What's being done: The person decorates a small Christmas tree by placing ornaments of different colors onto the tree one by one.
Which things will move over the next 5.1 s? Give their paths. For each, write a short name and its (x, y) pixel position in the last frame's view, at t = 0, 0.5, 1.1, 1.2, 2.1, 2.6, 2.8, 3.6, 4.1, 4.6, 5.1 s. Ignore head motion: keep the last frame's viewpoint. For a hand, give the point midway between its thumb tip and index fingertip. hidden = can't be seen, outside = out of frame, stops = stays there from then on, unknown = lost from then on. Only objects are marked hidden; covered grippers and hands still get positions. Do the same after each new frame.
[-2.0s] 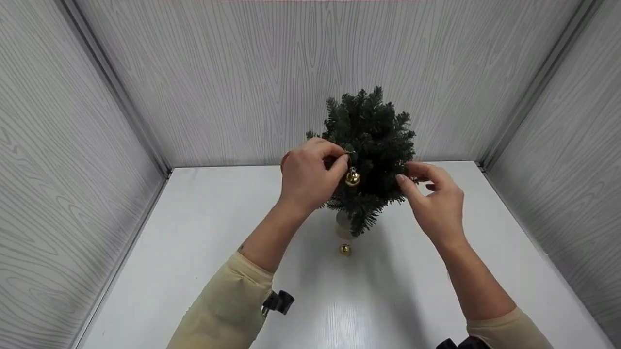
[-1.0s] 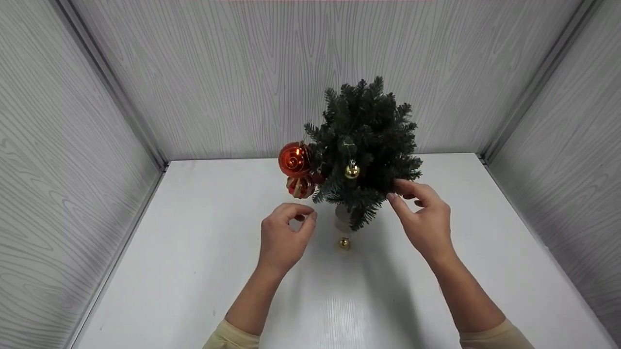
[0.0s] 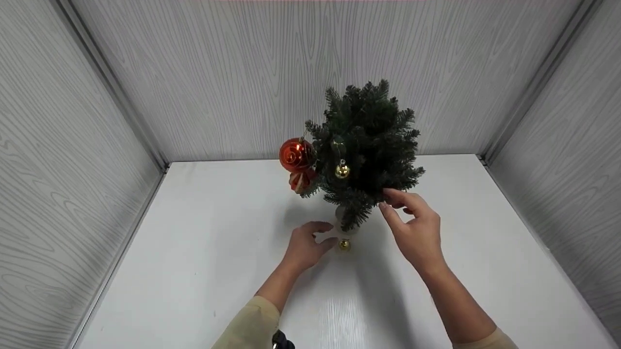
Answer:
small gold ball ornament: (345, 244) (345, 244) (345, 243) (345, 242) (343, 243) (337, 247) (336, 249) (348, 256) (356, 252) (358, 257) (358, 261)
left hand: (329, 228) (342, 234) (347, 236) (347, 237) (346, 240) (340, 242) (340, 244) (355, 251) (364, 248) (367, 253) (368, 256)
right hand: (379, 193) (380, 195) (379, 196) (379, 196) (380, 198) (380, 199) (381, 199) (385, 238) (370, 253) (370, 245) (373, 243)

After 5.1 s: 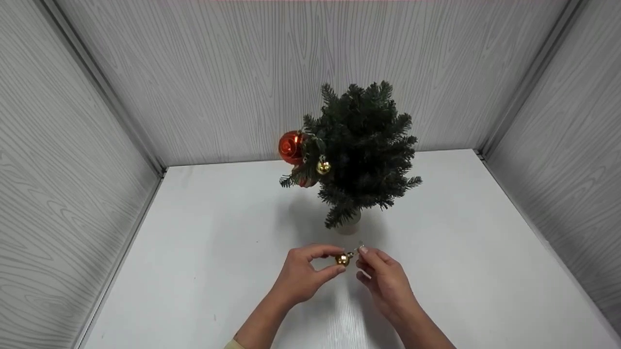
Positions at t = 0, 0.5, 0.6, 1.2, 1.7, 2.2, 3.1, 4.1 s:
small gold ball ornament: (343, 261) (340, 260) (341, 259) (364, 256) (366, 253) (361, 249) (365, 232) (368, 207)
left hand: (342, 256) (339, 254) (340, 254) (350, 246) (358, 237) (359, 234) (358, 213) (357, 190)
right hand: (354, 244) (353, 242) (353, 241) (357, 240) (359, 235) (360, 233) (372, 215) (374, 194)

